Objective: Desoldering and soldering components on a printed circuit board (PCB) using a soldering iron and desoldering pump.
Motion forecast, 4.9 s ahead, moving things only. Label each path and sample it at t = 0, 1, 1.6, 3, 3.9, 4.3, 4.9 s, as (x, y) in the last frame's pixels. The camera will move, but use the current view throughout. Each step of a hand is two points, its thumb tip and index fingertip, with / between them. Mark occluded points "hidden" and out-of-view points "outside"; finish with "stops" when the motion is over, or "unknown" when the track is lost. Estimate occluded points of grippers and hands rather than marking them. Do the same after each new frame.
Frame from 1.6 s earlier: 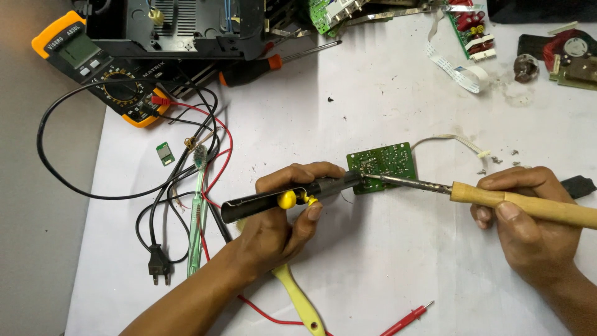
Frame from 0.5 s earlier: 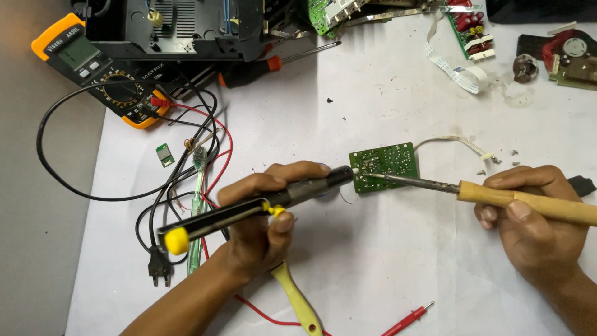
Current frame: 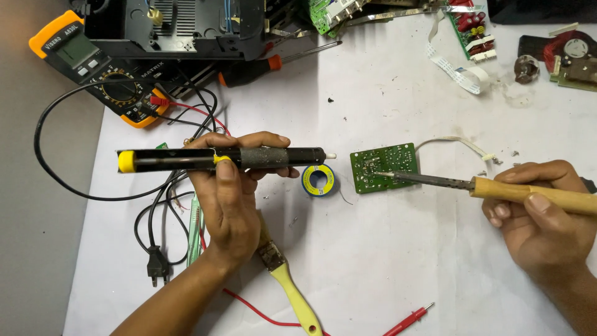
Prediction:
black and yellow desoldering pump: (227, 159) (245, 149) (250, 150) (253, 151) (243, 146) (224, 152) (158, 180)
wooden-handled soldering iron: (498, 190) (485, 203) (482, 204) stops
left hand: (224, 162)/(229, 153) (238, 143)/(238, 117) (245, 145)/(245, 119) (249, 148)/(248, 120) (241, 145)/(234, 116) (209, 145)/(216, 128) (41, 204)/(171, 200)
right hand: (529, 197)/(517, 184) (511, 203)/(504, 196) (507, 207)/(503, 197) (510, 205)/(503, 195) (512, 210)/(503, 199) (509, 211)/(496, 199) (512, 210)/(502, 196)

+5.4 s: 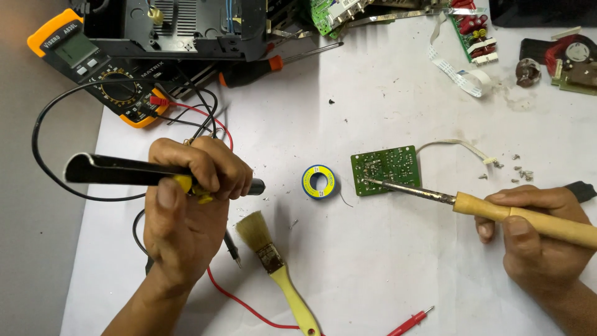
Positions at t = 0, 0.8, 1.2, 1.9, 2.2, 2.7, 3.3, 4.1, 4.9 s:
black and yellow desoldering pump: (170, 177) (154, 182) (167, 191) (199, 155) (206, 158) (262, 159) (264, 159) stops
left hand: (173, 181)/(203, 183) (49, 231)/(173, 210) (177, 197)/(197, 205) (217, 160)/(210, 149) (219, 158)/(219, 150) (271, 168)/(261, 152) (275, 170)/(264, 152) stops

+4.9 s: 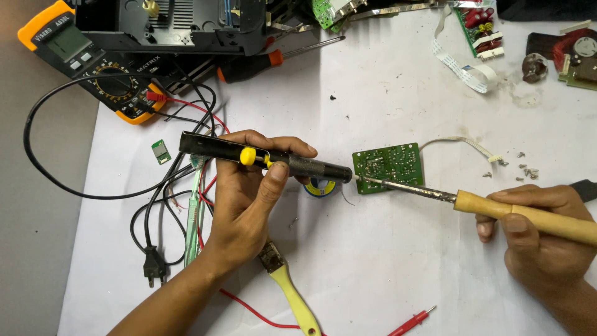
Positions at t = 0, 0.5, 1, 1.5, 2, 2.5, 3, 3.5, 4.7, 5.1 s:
black and yellow desoldering pump: (267, 159) (268, 159) (276, 168) (286, 179) (288, 182) (279, 180) (226, 157) (210, 146) (235, 124) (236, 121)
wooden-handled soldering iron: (483, 207) (482, 208) (483, 206) (482, 206) (482, 206) (482, 205) (499, 197) (484, 205) (478, 209) (476, 212)
left hand: (279, 169)/(266, 150) (279, 169)/(266, 151) (292, 179)/(278, 160) (308, 191)/(291, 171) (309, 192)/(293, 177) (301, 187)/(289, 176) (236, 161)/(223, 147) (233, 145)/(205, 124) (238, 125)/(182, 107) (216, 120)/(186, 115)
right hand: (512, 214)/(504, 199) (510, 216)/(503, 201) (511, 214)/(505, 199) (511, 214)/(503, 199) (509, 213)/(500, 199) (510, 212)/(505, 198) (537, 197)/(520, 193) (510, 211)/(498, 197) (504, 220)/(492, 198) (501, 228)/(496, 202)

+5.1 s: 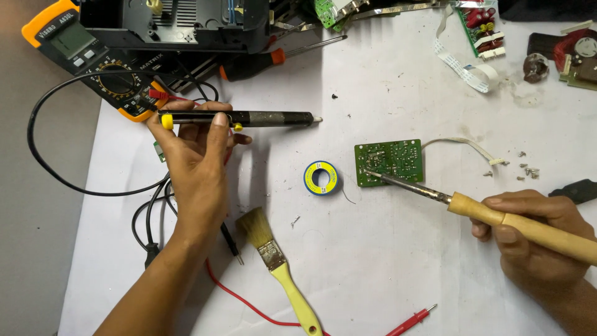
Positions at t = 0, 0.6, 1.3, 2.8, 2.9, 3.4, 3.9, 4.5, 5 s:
black and yellow desoldering pump: (239, 119) (242, 117) (264, 119) (282, 129) stops
wooden-handled soldering iron: (477, 211) (477, 211) (489, 199) (482, 209) (482, 209) (482, 210) (479, 212) stops
blue and yellow solder spool: (321, 178) (321, 178) (321, 178) (321, 178) (321, 178) (322, 178) (320, 173) (326, 160) (330, 162)
left hand: (219, 117)/(189, 113) (220, 115)/(192, 108) (238, 121)/(211, 114) (254, 140)/(244, 129) (253, 140)/(247, 126) (323, 197)/(330, 163) (307, 190)/(323, 154) (329, 175)/(329, 134) (330, 177)/(335, 152)
right hand: (502, 227)/(497, 201) (501, 223)/(494, 203) (518, 207)/(502, 189) (505, 221)/(507, 204) (506, 222)/(506, 203) (504, 219)/(505, 202) (501, 221)/(502, 206) (503, 225)/(500, 208) (505, 225)/(499, 205)

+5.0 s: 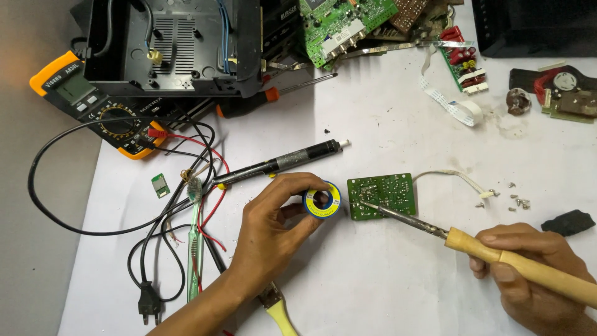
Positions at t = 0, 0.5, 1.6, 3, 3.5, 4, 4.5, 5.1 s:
left hand: (323, 213)/(327, 189) (326, 212)/(330, 191) (327, 211)/(333, 189) (330, 211)/(333, 189) (331, 210)/(334, 194) (328, 210)/(335, 192) (333, 210)/(334, 192) (317, 205)/(316, 185)

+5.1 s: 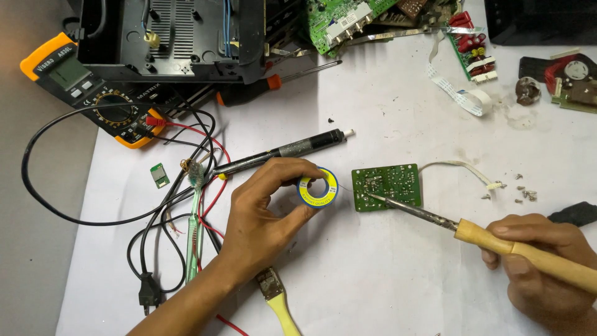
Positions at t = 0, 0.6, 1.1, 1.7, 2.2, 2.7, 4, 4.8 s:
blue and yellow solder spool: (318, 188) (325, 195) (324, 192) (330, 193) (331, 192) (331, 190) (311, 182) (312, 185)
left hand: (323, 197)/(321, 176) (327, 206)/(328, 187) (325, 202)/(328, 185) (331, 200)/(333, 183) (331, 199)/(335, 184) (333, 198)/(336, 183) (318, 192)/(315, 171) (318, 195)/(316, 177)
right hand: (511, 248)/(501, 230) (515, 256)/(501, 234) (513, 253)/(501, 233) (504, 250)/(494, 234) (503, 254)/(497, 233) (501, 256)/(496, 233) (503, 254)/(498, 233) (503, 250)/(493, 231)

